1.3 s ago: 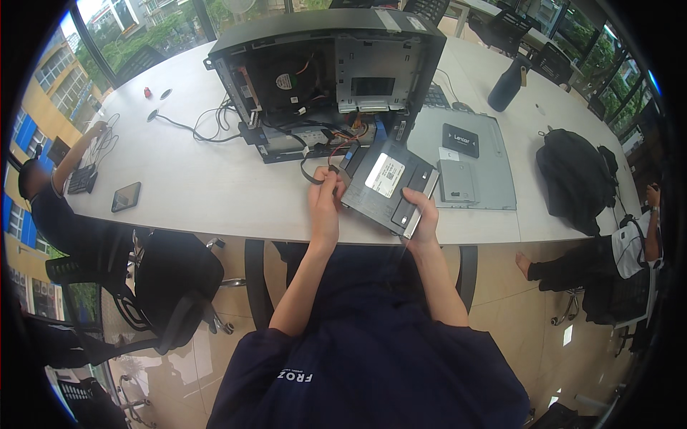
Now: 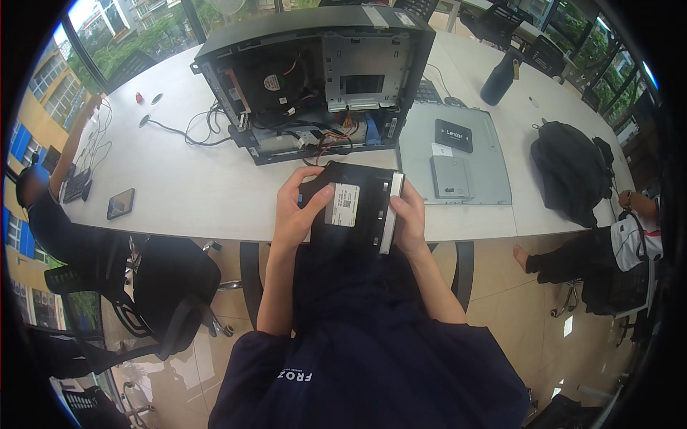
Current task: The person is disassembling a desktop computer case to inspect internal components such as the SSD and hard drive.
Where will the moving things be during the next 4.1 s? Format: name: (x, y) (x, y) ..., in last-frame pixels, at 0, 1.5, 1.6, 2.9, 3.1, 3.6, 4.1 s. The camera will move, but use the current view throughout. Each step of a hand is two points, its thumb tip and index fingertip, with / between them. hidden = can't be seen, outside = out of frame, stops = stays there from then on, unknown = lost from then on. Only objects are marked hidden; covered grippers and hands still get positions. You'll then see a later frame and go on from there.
slim optical drive in black caddy: (356, 207) (361, 211) (362, 211) (367, 196) (372, 194) (380, 196) (383, 198)
left hand: (331, 189)/(328, 173) (337, 191)/(344, 181) (338, 191)/(344, 183) (375, 235)/(367, 222) (336, 190)/(325, 171) (339, 191)/(345, 190) (341, 189)/(347, 193)
right hand: (393, 195)/(381, 176) (392, 193)/(386, 187) (393, 192)/(386, 187) (396, 200)/(395, 167) (403, 186)/(406, 163) (393, 184)/(404, 171) (402, 182)/(406, 174)

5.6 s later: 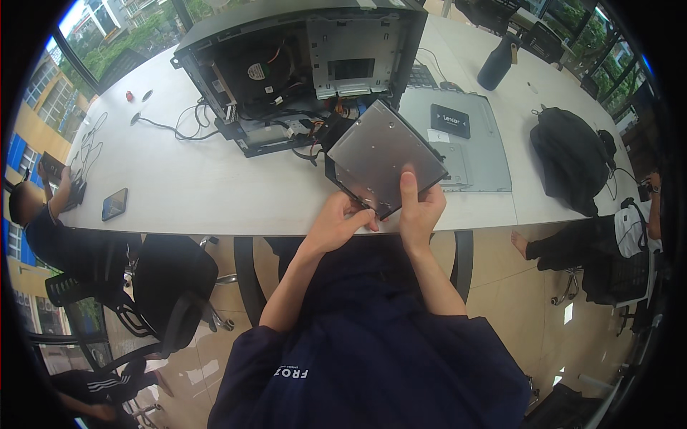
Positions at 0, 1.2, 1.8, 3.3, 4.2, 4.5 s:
slim optical drive in black caddy: (383, 160) (384, 179) (382, 211) (347, 198) (361, 194) (359, 192)
left hand: (372, 213)/(375, 208) (375, 238)/(343, 159) (385, 254)/(386, 173) (346, 233)/(321, 144) (322, 189)/(314, 161) (314, 182)/(313, 168)
right hand: (409, 173)/(402, 167) (421, 166)/(406, 163) (394, 191)/(384, 195) (352, 270)/(364, 161) (405, 217)/(357, 187) (421, 181)/(367, 177)

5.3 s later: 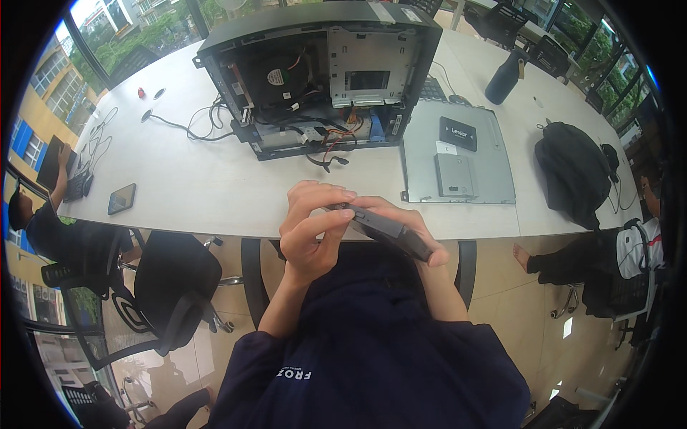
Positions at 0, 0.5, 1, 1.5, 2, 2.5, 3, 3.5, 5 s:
slim optical drive in black caddy: (389, 231) (387, 232) (414, 203) (502, 146) (499, 161) (495, 151) (495, 162) stops
black Lexar SSD: (458, 134) (458, 134) (458, 134) (458, 134) (458, 134) (458, 134) (452, 129) (440, 104) (351, 213)
short black SATA cable: (311, 161) (311, 161) (311, 161) (311, 161) (311, 161) (311, 161) (304, 163) (289, 166) (294, 170)
left hand: (348, 213)/(348, 212) (358, 227)/(360, 225) (342, 216)/(344, 200) outside (399, 389)/(376, 397) (325, 181)/(318, 162) (334, 186)/(323, 183) (313, 177)/(319, 186) (313, 187)/(307, 202)
right hand: (442, 266)/(362, 211) (449, 267)/(369, 220) (466, 243)/(393, 187) (490, 162)/(508, 144) (481, 168)/(501, 152) (478, 159)/(493, 145) (455, 147)/(454, 115) (443, 122)/(447, 90) (354, 195)/(336, 203)

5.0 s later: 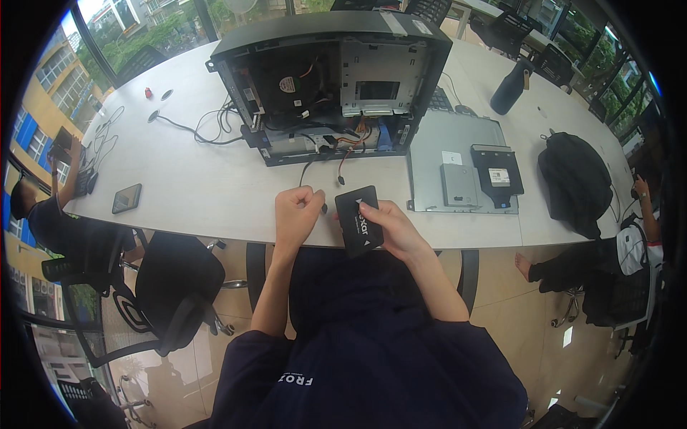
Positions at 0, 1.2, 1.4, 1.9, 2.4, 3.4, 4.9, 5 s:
black Lexar SSD: (360, 221) (396, 186) (396, 186) (391, 189) (355, 174) (391, 188) stops
long black SATA data cable: (311, 140) (325, 156) (342, 174) (320, 199) (322, 215) (337, 191) stops
left hand: (321, 194)/(314, 209) (336, 163)/(325, 155) (334, 184)/(323, 179) (301, 206)/(300, 200) (302, 245)/(315, 220) (358, 197)/(364, 199) (362, 201)/(367, 203) (363, 203)/(369, 206)
right hand: (362, 203)/(343, 210) (399, 182)/(393, 177) (399, 183)/(392, 179) (395, 185)/(387, 177) (362, 176)/(351, 165) (397, 183)/(385, 183) (394, 191)/(383, 188) (395, 193)/(384, 188)

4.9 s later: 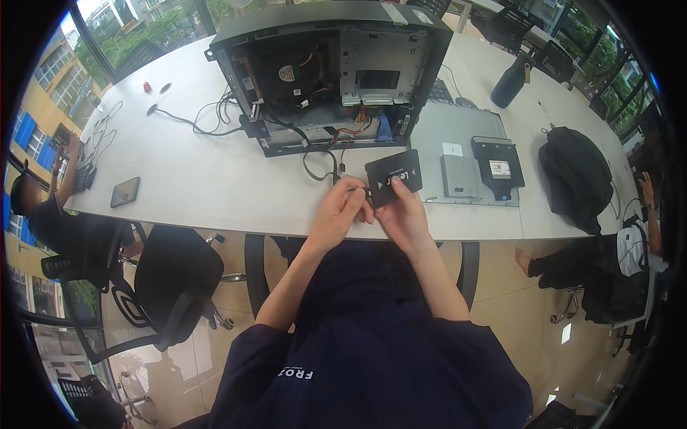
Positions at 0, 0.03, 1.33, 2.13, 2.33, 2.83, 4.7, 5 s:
black Lexar SSD: (394, 178) (395, 178) (408, 187) (426, 127) (419, 131) (417, 135) (420, 135) (413, 137)
long black SATA data cable: (337, 180) (337, 179) (357, 192) (378, 157) (376, 159) (371, 166) hidden hidden
left hand: (361, 189)/(367, 192) (363, 191)/(369, 194) (349, 152)/(349, 143) (365, 133)/(367, 128) (364, 129)/(365, 126) (370, 134)/(373, 131) (383, 133)/(380, 138) (379, 138)/(375, 140)
right hand: (394, 180)/(382, 176) (395, 181)/(384, 176) (412, 184)/(401, 170) (432, 121)/(428, 118) (426, 126)/(424, 122) (423, 130)/(422, 126) (424, 139)/(432, 127) (415, 141)/(421, 132)

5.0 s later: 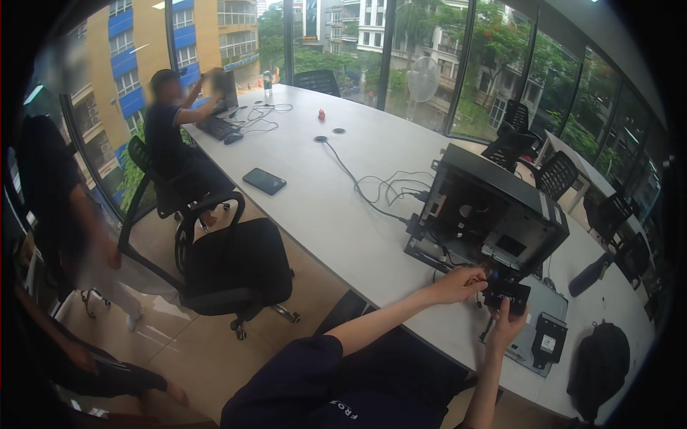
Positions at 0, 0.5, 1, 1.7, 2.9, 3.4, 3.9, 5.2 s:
black Lexar SSD: (507, 296) (503, 297) (503, 295) (497, 299) (484, 298) (481, 303) (479, 305) (517, 296)
left hand: (487, 286)/(481, 286) (481, 288)/(481, 287) (478, 283)/(479, 282) (477, 284)/(478, 281) (483, 300)/(474, 283) (477, 313)/(482, 274) (475, 296)/(471, 287) (451, 275)/(454, 266)
right hand: (507, 299)/(513, 295) (505, 299)/(509, 296) (503, 297)/(509, 295) (497, 299)/(502, 294) (475, 309)/(484, 291) (474, 310)/(480, 285) (471, 309)/(481, 287) (512, 296)/(499, 287)

